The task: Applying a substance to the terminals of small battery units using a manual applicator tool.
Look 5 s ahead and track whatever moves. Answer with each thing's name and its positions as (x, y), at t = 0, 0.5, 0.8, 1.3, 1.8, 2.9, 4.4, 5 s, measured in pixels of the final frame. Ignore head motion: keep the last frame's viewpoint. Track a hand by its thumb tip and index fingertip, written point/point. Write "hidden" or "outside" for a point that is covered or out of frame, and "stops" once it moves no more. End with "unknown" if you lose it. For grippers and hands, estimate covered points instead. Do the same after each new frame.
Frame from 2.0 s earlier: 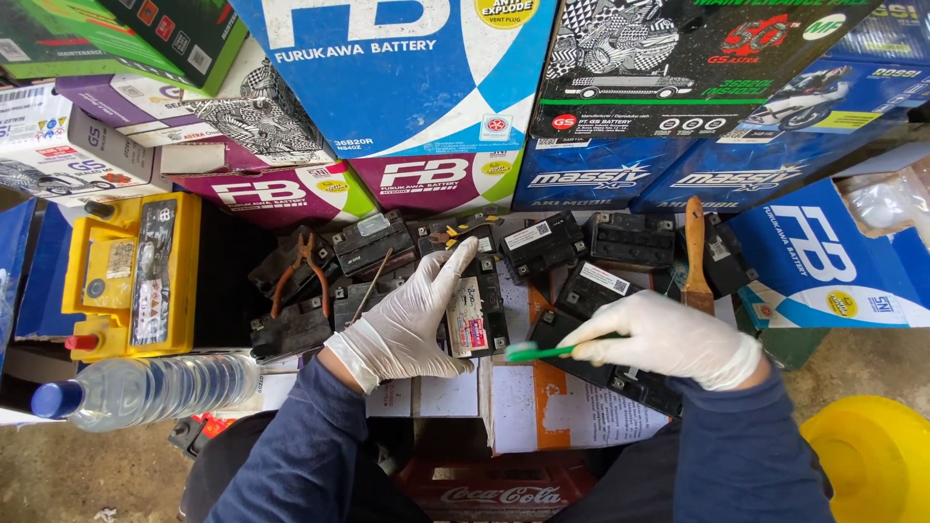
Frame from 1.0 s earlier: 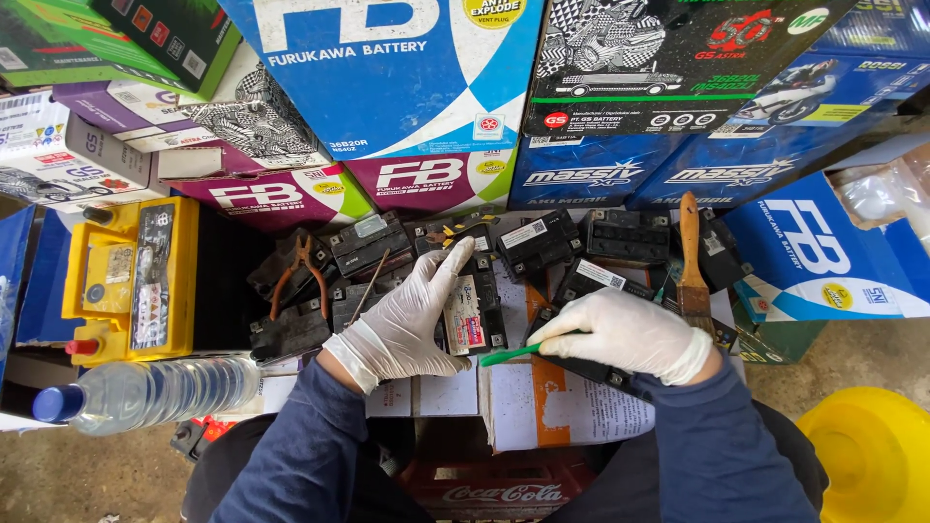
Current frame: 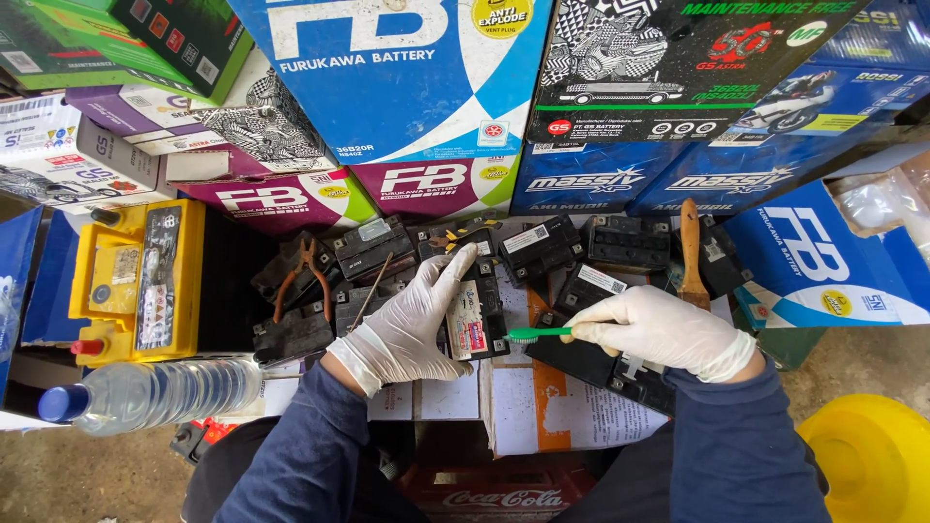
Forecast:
green toothbrush: (551, 333) (555, 322) (515, 290) (522, 313) (523, 284) (504, 343) (494, 321) (491, 312)
left hand: (472, 380)/(473, 239) (470, 378)/(472, 238) (473, 380)/(472, 237) (471, 378)/(471, 235) (473, 374)/(474, 231) (469, 379)/(470, 236) (470, 388)/(453, 227) (446, 388)/(439, 243)
right hand: (582, 333)/(563, 329) (585, 327)/(564, 321) (540, 302)/(526, 285) (547, 324)/(535, 312) (548, 298)/(533, 285) (524, 335)/(507, 335) (528, 333)/(500, 319) (529, 322)/(500, 310)

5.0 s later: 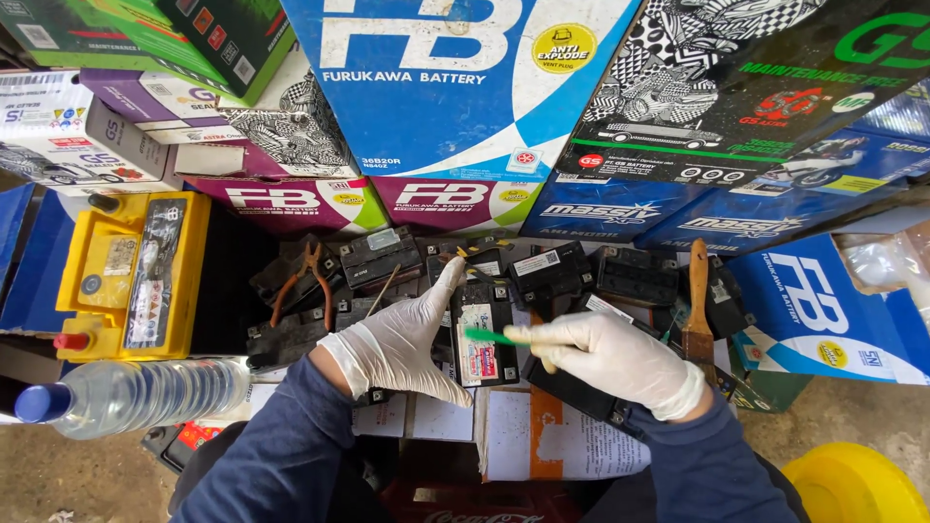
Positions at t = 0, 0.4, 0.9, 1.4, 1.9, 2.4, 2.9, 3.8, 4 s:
green toothbrush: (504, 340) (503, 336) (506, 348) (507, 333) (508, 323) (507, 321) (506, 364) (506, 342) (509, 315)
left hand: (451, 415)/(455, 263) (456, 416)/(463, 274) (460, 413)/(459, 268) (471, 415)/(471, 271) (465, 419)/(470, 286) (455, 426)/(469, 290) (464, 421)/(472, 290) stops
right hand: (542, 354)/(513, 339) (542, 351)/(515, 335) (545, 361)/(516, 344) (543, 350)/(516, 329) (540, 341)/(514, 316) (537, 338)/(511, 314) (540, 370)/(508, 353) (540, 356)/(513, 335) (540, 334)/(513, 309)

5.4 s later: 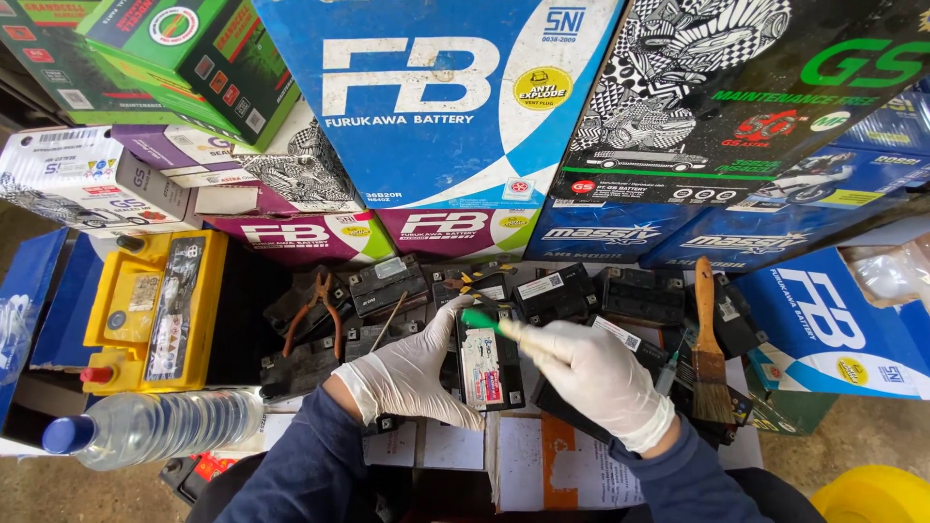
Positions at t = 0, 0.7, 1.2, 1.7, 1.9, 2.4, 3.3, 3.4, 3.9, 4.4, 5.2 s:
green toothbrush: (500, 328) (487, 362) (489, 359) (490, 330) (495, 365) (512, 322) (511, 326) (512, 350) (523, 345) (513, 358) (490, 371)
right hand: (530, 351)/(504, 319) (519, 378)/(488, 355) (523, 372)/(490, 349) (520, 350)/(498, 324) (528, 381)/(493, 354) (542, 343)/(525, 317) (540, 355)/(522, 322) (541, 368)/(515, 341) (556, 366)/(531, 338) (546, 375)/(521, 347) (524, 384)/(492, 362)

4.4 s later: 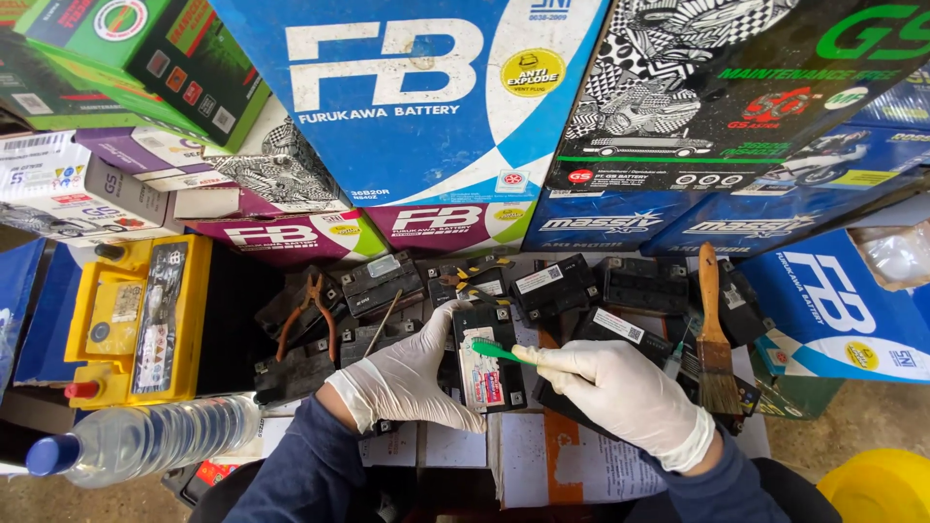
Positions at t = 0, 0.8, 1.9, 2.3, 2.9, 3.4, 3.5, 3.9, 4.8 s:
green toothbrush: (511, 357) (487, 373) (503, 398) (499, 410) (499, 376) (503, 442) (512, 428) (495, 357) (510, 368)
left hand: (484, 428)/(469, 293) (483, 431)/(468, 302) (483, 432)/(469, 299) (479, 447)/(448, 286) (489, 432)/(457, 292) (501, 442)/(468, 303) (495, 434)/(470, 302) (492, 426)/(472, 301) (493, 434)/(470, 301)
right hand: (546, 374)/(519, 346) (523, 385)/(490, 363) (548, 406)/(505, 390) (538, 416)/(498, 400) (535, 390)/(504, 371) (533, 448)/(508, 429) (541, 438)/(516, 428) (530, 367)/(499, 348) (542, 378)/(514, 359)

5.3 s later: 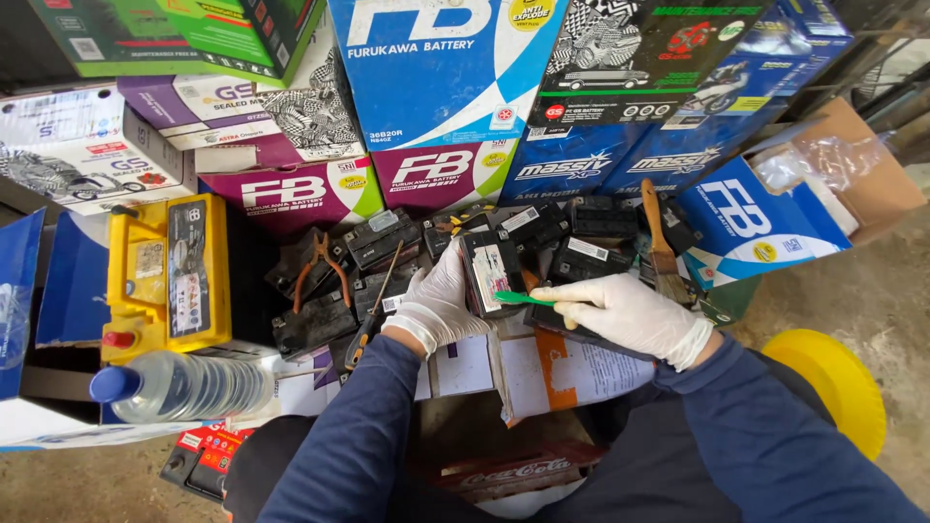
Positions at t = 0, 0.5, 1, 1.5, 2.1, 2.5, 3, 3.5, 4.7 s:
green toothbrush: (532, 301) (522, 303) (529, 304) (530, 260) (542, 247) (543, 235) (539, 260) (559, 294) (545, 277)
small black battery with white and pink label: (496, 273) (508, 292) (506, 281) (502, 288) stops
left hand: (465, 219)/(491, 236) (506, 341)/(483, 243) (511, 334)/(484, 237) (507, 345)/(475, 245) (514, 344)/(479, 244) (517, 342)/(485, 257) (513, 352)/(477, 252) (526, 338)/(488, 252) (517, 353)/(479, 260)
right hand: (560, 312)/(535, 297) (551, 316)/(525, 304) (562, 302)/(532, 296) (563, 264)/(535, 256) (573, 259)/(550, 240) (573, 243)/(551, 224) (573, 268)/(546, 253) (589, 291)/(560, 286) (578, 274)/(548, 268)

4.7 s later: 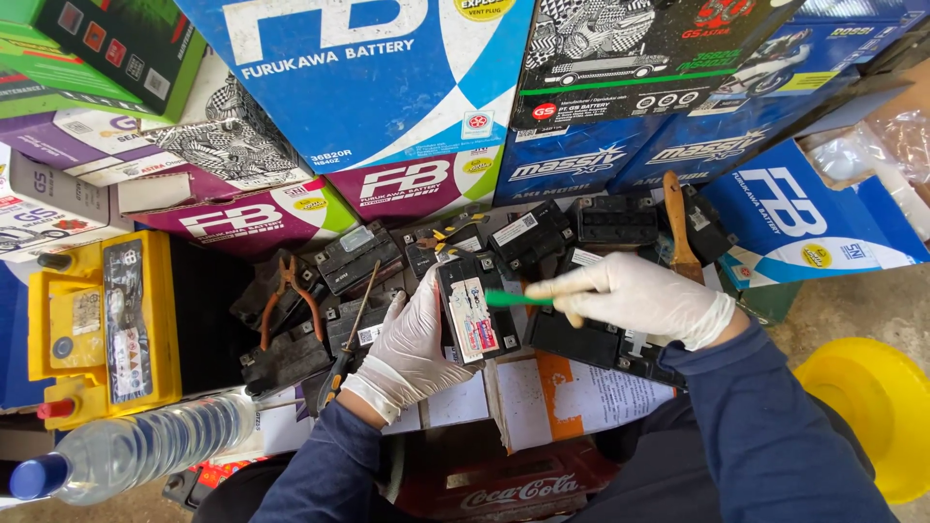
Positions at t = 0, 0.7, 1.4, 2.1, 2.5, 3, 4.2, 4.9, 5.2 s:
green toothbrush: (523, 301) (546, 306) (557, 302) (556, 315) (580, 256) (561, 266) (553, 262) (540, 246) (534, 241)
left hand: (496, 387)/(454, 275) (500, 378)/(454, 267) (500, 370)/(462, 269) (497, 379)/(461, 276) (492, 384)/(460, 280) (495, 360)/(465, 287) (491, 388)/(464, 285) stops
right hand: (561, 297)/(527, 287) (580, 308)/(559, 293) (598, 301)/(570, 293) (587, 309)/(565, 306) (591, 267)/(582, 246) (578, 271)/(561, 255) (567, 272)/(557, 263) (553, 259)/(539, 240) (558, 252)/(538, 235)

